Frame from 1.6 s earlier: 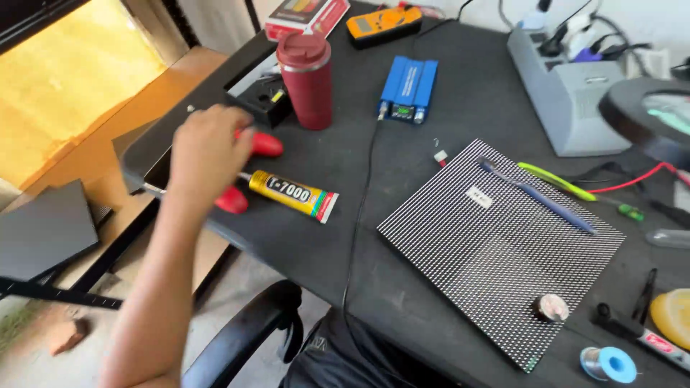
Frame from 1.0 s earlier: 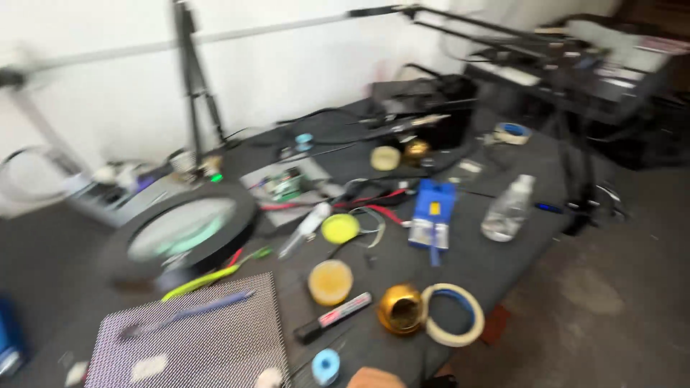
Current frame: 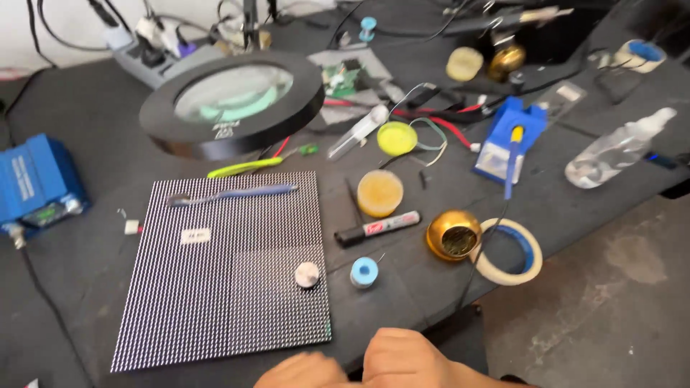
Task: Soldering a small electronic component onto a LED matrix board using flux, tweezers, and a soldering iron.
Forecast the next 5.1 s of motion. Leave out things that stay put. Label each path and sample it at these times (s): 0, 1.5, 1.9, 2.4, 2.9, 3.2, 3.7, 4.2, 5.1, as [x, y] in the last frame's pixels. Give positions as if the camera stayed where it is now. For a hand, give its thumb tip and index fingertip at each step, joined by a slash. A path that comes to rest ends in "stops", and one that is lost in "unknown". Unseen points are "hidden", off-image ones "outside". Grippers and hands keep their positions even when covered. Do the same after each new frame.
silver metal tweezers: hidden [210, 279] [189, 280] [188, 285] [198, 290] [193, 282] [189, 283] [186, 279] [238, 315]
clear jar of yellow flux: [379, 193] [379, 193] [379, 193] [379, 193] [379, 193] [379, 193] [379, 193] [382, 170] [376, 288]
right hand: [371, 384]/[376, 381] [514, 347]/[508, 314] outside/[523, 367] outside/[498, 373] [304, 349]/[309, 275] [284, 344]/[289, 270] [296, 328]/[305, 231] [351, 196]/[360, 147] [335, 310]/[362, 237]

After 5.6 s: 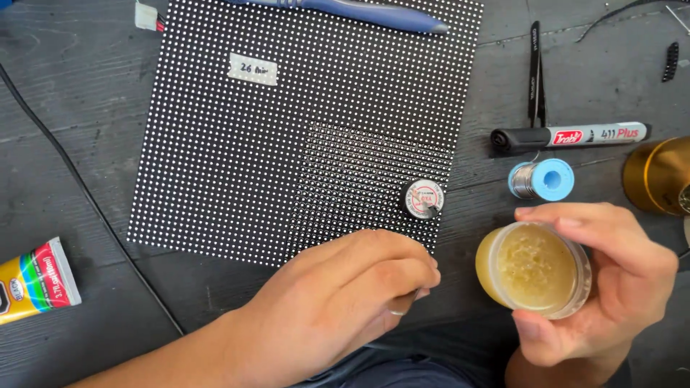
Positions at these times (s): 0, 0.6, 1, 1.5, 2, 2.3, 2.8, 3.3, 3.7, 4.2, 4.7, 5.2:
silver metal tweezers: [408, 301] [399, 296] [400, 300] [397, 297] [400, 295] [402, 301] [415, 320] [430, 339] [426, 342] [425, 341] [430, 332] [436, 350]
clear jar of yellow flux: [533, 268] [507, 256] [497, 241] [495, 241] [495, 240] [496, 240] [498, 241] [501, 240] stops
left hand: [411, 294]/[432, 281] [404, 288]/[427, 277] [404, 289]/[426, 279] [405, 290]/[426, 280] [405, 287]/[428, 280] [410, 289]/[432, 280] [428, 295]/[439, 291] [437, 315]/[450, 295] [437, 323]/[460, 298] [436, 306]/[463, 296] [436, 312]/[460, 291] [451, 326]/[465, 292]
right hand: [520, 313]/[580, 228] [479, 290]/[526, 223] [475, 274]/[518, 218] [475, 274]/[518, 223] [475, 273]/[516, 222] [475, 274]/[516, 222] [479, 275]/[516, 224] [485, 274]/[519, 224] [491, 275]/[525, 223] [494, 274]/[525, 224] [480, 278]/[527, 223] [482, 278]/[528, 224]

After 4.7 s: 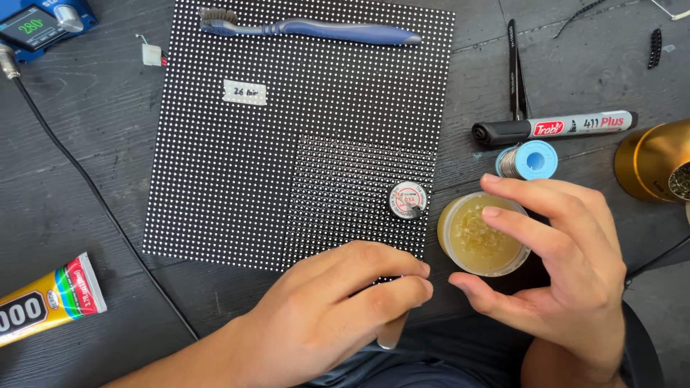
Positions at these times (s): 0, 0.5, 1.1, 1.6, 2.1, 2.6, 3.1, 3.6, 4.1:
silver metal tweezers: [396, 321] [401, 337] [375, 295] [392, 298] [367, 279] [364, 274] [366, 271] [375, 307] [399, 341]
left hand: [402, 303]/[423, 282] [415, 315]/[429, 283] [396, 303]/[410, 286] [399, 313]/[394, 297] [385, 278]/[380, 278] [383, 274]/[378, 270] [386, 273]/[380, 267] [395, 296]/[402, 288] [423, 333]/[420, 312]
right hand: [452, 271]/[491, 215] [453, 270]/[493, 216] [459, 288]/[490, 225] [504, 297]/[508, 283] [527, 289]/[541, 254] [536, 294]/[536, 254] [538, 294]/[535, 255] [538, 297]/[536, 254] [542, 299]/[539, 253]

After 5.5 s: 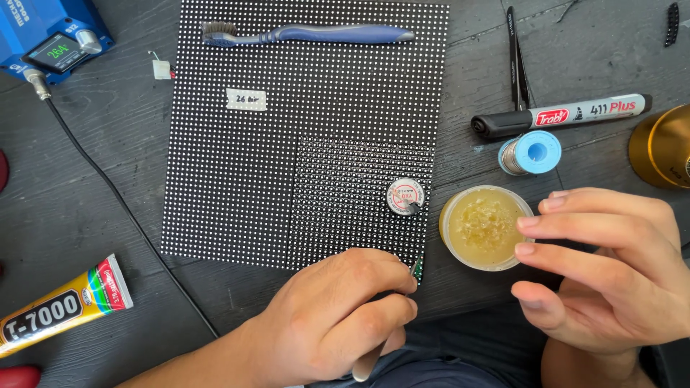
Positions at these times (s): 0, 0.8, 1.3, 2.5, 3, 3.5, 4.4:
silver metal tweezers: [379, 339] [379, 319] [378, 315] [379, 321] [379, 322] [378, 321] [389, 368]
left hand: [399, 317]/[403, 299] [401, 292]/[405, 292] [400, 290]/[399, 290] [399, 287]/[405, 290] [398, 290]/[403, 293] [401, 295]/[401, 296] [386, 372]/[404, 380]
right hand: [528, 293]/[527, 246] [527, 293]/[527, 246] [527, 293]/[527, 248] [525, 290]/[526, 247] [526, 292]/[527, 249] [525, 290]/[526, 247] [531, 378]/[530, 351]

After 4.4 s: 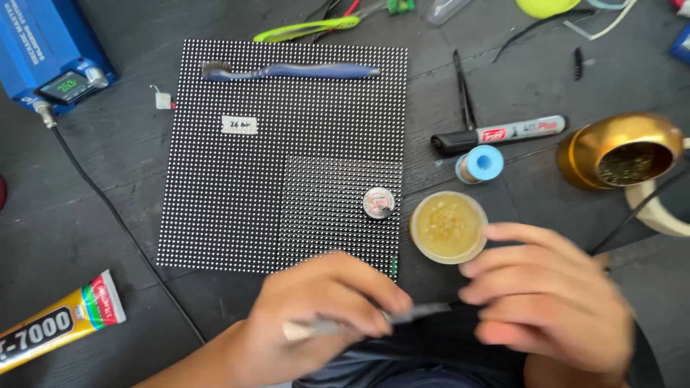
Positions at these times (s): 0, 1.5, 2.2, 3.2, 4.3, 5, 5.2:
silver metal tweezers: [369, 321] [381, 289] [380, 291] [370, 275] [382, 287] stops
clear jar of yellow flux: [448, 227] [447, 253] [447, 254] [445, 253] [468, 213] stops
left hand: [366, 324]/[381, 330] [386, 295]/[402, 283] [380, 299]/[402, 288] [376, 281]/[388, 274] [393, 310]/[389, 309] stops
right hand: [489, 339]/[487, 319] [425, 282]/[465, 227] [421, 279]/[464, 226] [421, 286]/[460, 222] [490, 304]/[506, 271] [440, 349]/[450, 336] [435, 353]/[450, 338]

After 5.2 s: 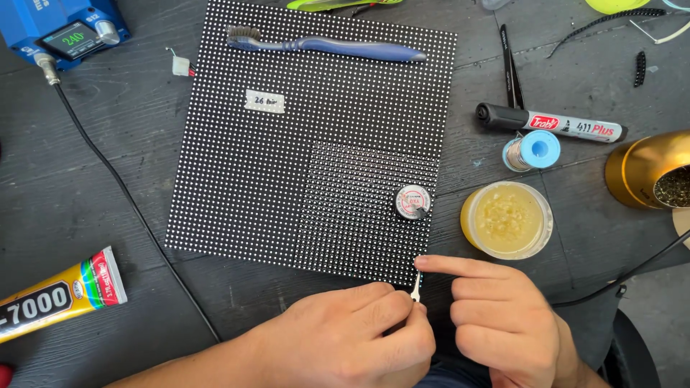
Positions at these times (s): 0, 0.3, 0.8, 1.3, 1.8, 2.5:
silver metal tweezers: [416, 294] [416, 294] [416, 299] [403, 319] [414, 309] [468, 356]
left hand: [425, 324]/[420, 319] [427, 328]/[417, 326] [414, 322]/[417, 332] [431, 346]/[404, 348] [423, 330]/[413, 332] [483, 366]/[494, 350]
right hand: [490, 383]/[487, 357] [480, 383]/[475, 350] outside/[463, 343] [484, 366]/[482, 350] [502, 387]/[471, 344] [655, 211]/[627, 175]

